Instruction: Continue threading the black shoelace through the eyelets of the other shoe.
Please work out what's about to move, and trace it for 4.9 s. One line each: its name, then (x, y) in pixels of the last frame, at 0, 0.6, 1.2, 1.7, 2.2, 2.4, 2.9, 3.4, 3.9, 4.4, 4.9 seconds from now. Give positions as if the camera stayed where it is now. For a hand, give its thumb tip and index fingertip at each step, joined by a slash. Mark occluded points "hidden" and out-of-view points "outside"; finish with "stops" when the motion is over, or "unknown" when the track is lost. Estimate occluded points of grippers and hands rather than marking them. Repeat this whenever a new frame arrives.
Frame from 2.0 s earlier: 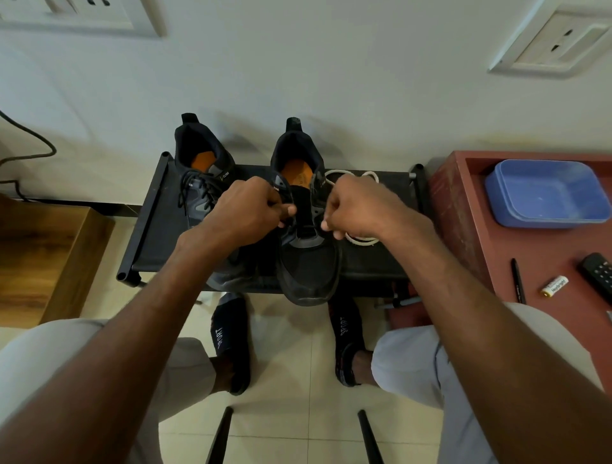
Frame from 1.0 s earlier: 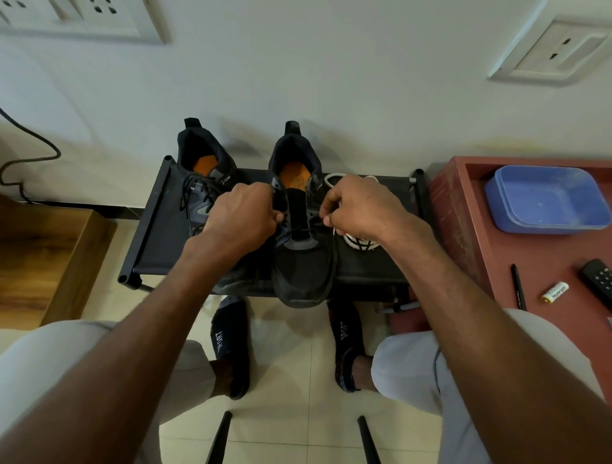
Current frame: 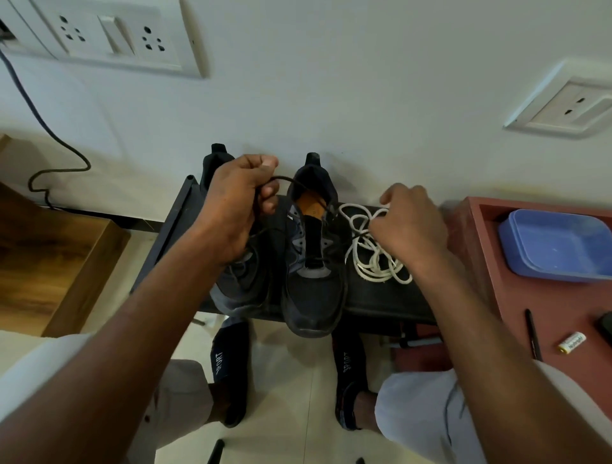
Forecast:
black shoelace: (308, 191) (314, 207) (312, 234) (312, 237) (311, 235) (308, 241) (303, 240) (304, 243) (278, 214) (279, 201) (283, 197)
left hand: (276, 169)/(281, 172) (311, 189)/(311, 193) (299, 217)/(300, 218) (291, 235)/(317, 218) (289, 237)/(310, 222) (288, 238)/(309, 222) (285, 240)/(299, 208) (295, 243)/(291, 239) (277, 157)/(273, 174) (285, 159)/(279, 177) (266, 147)/(278, 169)
right hand: (370, 215)/(369, 199) (322, 217)/(317, 202) (329, 227)/(318, 232) (319, 233)/(313, 235) (323, 229)/(313, 231) (314, 240)/(309, 238) (307, 239)/(300, 233) (313, 244)/(300, 238) (317, 259)/(308, 216) stops

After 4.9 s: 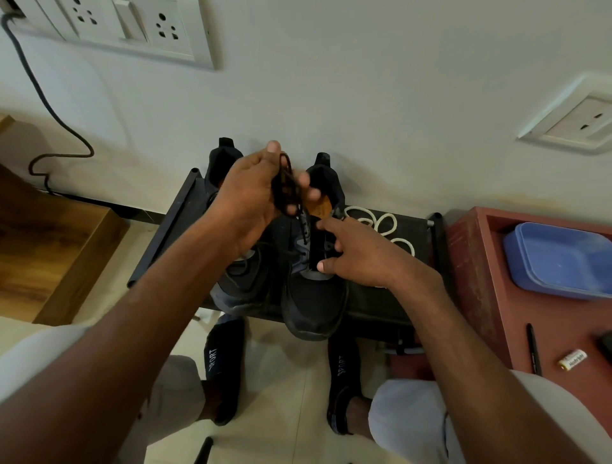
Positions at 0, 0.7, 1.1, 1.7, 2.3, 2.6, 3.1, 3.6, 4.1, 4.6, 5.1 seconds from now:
black shoelace: (291, 196) (296, 229) (287, 242) (316, 213) (350, 179) (336, 202) (323, 217) (324, 231) (326, 239) stops
left hand: (276, 144)/(287, 167) (298, 224)/(290, 238) (292, 207)/(279, 214) (291, 167)/(288, 171) (299, 215)/(289, 224) (332, 170)/(333, 199) (331, 215)/(323, 200) (322, 223)/(317, 226) (318, 233)/(318, 237) (312, 233)/(312, 229) (309, 234)/(312, 225)
right hand: (317, 264)/(314, 219) (319, 266)/(319, 238) (281, 262)/(292, 270) (342, 170)/(341, 161) (389, 149)/(385, 140) (344, 174)/(345, 182) (335, 208)/(334, 206) (338, 217)/(332, 209) (356, 245)/(325, 227) (360, 246)/(325, 225) (350, 244)/(322, 225)

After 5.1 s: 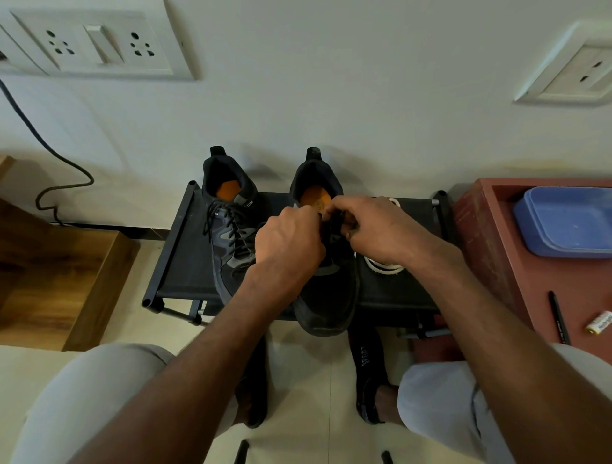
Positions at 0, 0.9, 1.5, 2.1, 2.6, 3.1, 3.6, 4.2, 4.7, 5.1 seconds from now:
black shoelace: (330, 230) (335, 229) (328, 238) (324, 243) (322, 238) (321, 244) (323, 242) (319, 249) (322, 244) (316, 218)
left hand: (312, 230)/(314, 221) (316, 238)/(318, 231) (317, 213)/(318, 210) (306, 213)/(317, 215) (309, 218)/(318, 204) (296, 235)/(285, 235) (292, 235)/(296, 239) (307, 238)/(301, 237) (301, 235)/(293, 239) (307, 171)/(308, 206)
right hand: (354, 235)/(323, 219) (352, 232)/(329, 200) (336, 240)/(342, 240) (329, 252)/(341, 250) (335, 226)/(346, 215) (365, 231)/(362, 225) (371, 201)/(365, 206) (325, 248)/(340, 231) (345, 228)/(358, 225) (320, 194)/(314, 208)

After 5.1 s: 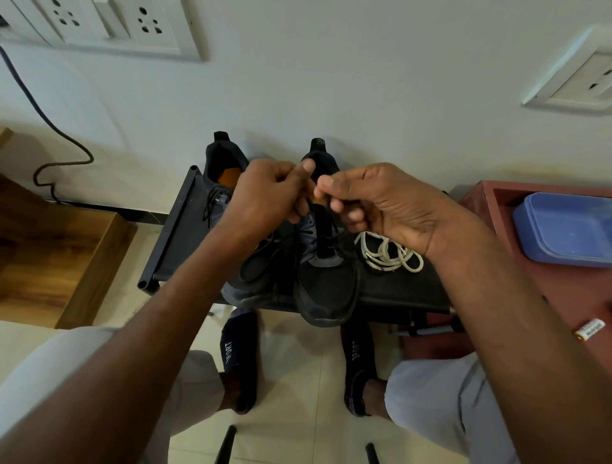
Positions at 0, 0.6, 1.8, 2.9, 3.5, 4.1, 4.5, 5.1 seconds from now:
black shoelace: (318, 209) (324, 201) (323, 206) (315, 218) (313, 215) (307, 223) (304, 215) (297, 211)
left hand: (311, 161)/(310, 197) (295, 168)/(298, 176) (318, 194)/(315, 191) (285, 212)/(313, 200) (295, 221)/(294, 196) (303, 220)/(300, 217) (296, 191)/(303, 191) (298, 162)/(296, 176)
right hand: (323, 185)/(316, 199) (409, 204)/(414, 189) (332, 198)/(323, 196) (326, 212)/(323, 208) (328, 217)/(318, 214) (311, 219)/(307, 214) (304, 236)/(316, 205) (302, 243)/(317, 196)

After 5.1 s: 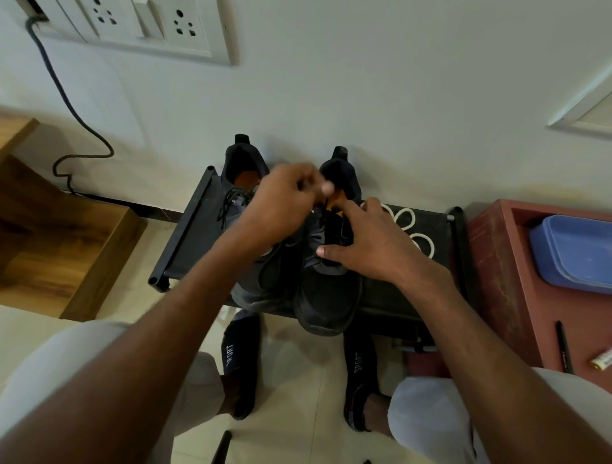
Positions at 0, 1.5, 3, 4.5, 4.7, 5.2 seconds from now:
black shoelace: (316, 218) (301, 233) (341, 211) (341, 223) (342, 225) (342, 228)
left hand: (320, 169)/(317, 183) (304, 200)/(295, 201) (330, 221)/(323, 231) (332, 214)/(338, 210) (326, 216)/(329, 216) (329, 227)/(341, 224)
right hand: (317, 250)/(334, 204) (299, 243)/(306, 248) (368, 178)/(364, 186) (366, 237)/(337, 207) stops

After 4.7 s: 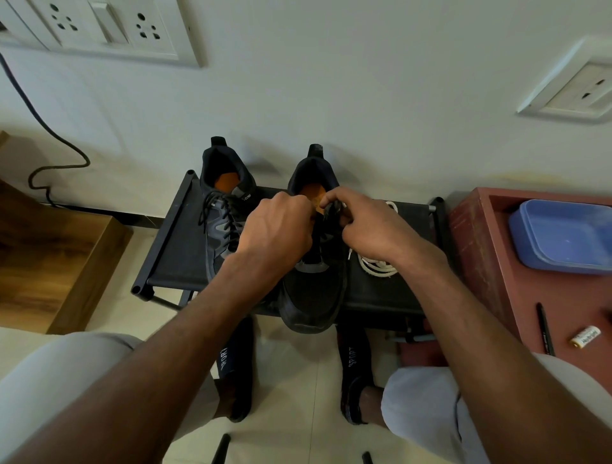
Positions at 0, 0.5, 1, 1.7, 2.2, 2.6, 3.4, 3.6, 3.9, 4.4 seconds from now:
black shoelace: (322, 222) (323, 225) (327, 225) (324, 226) (318, 234) (353, 184) (343, 190) (359, 187) (322, 226) (316, 232)
left hand: (306, 214)/(309, 214) (309, 225)/(321, 221) (311, 224)/(319, 210) (316, 205)/(313, 200) (300, 181)/(297, 187) (298, 185)/(296, 190) (289, 191)/(296, 190) (286, 193)/(295, 191) (302, 219)/(298, 190) (294, 227)/(292, 188)
right hand: (352, 230)/(320, 205) (348, 229)/(320, 205) (346, 228)/(321, 200) (336, 213)/(338, 218) (326, 230)/(335, 233) (362, 170)/(372, 153) (353, 169)/(350, 172) (380, 183)/(394, 160) (348, 221)/(337, 166) (333, 228)/(333, 223)

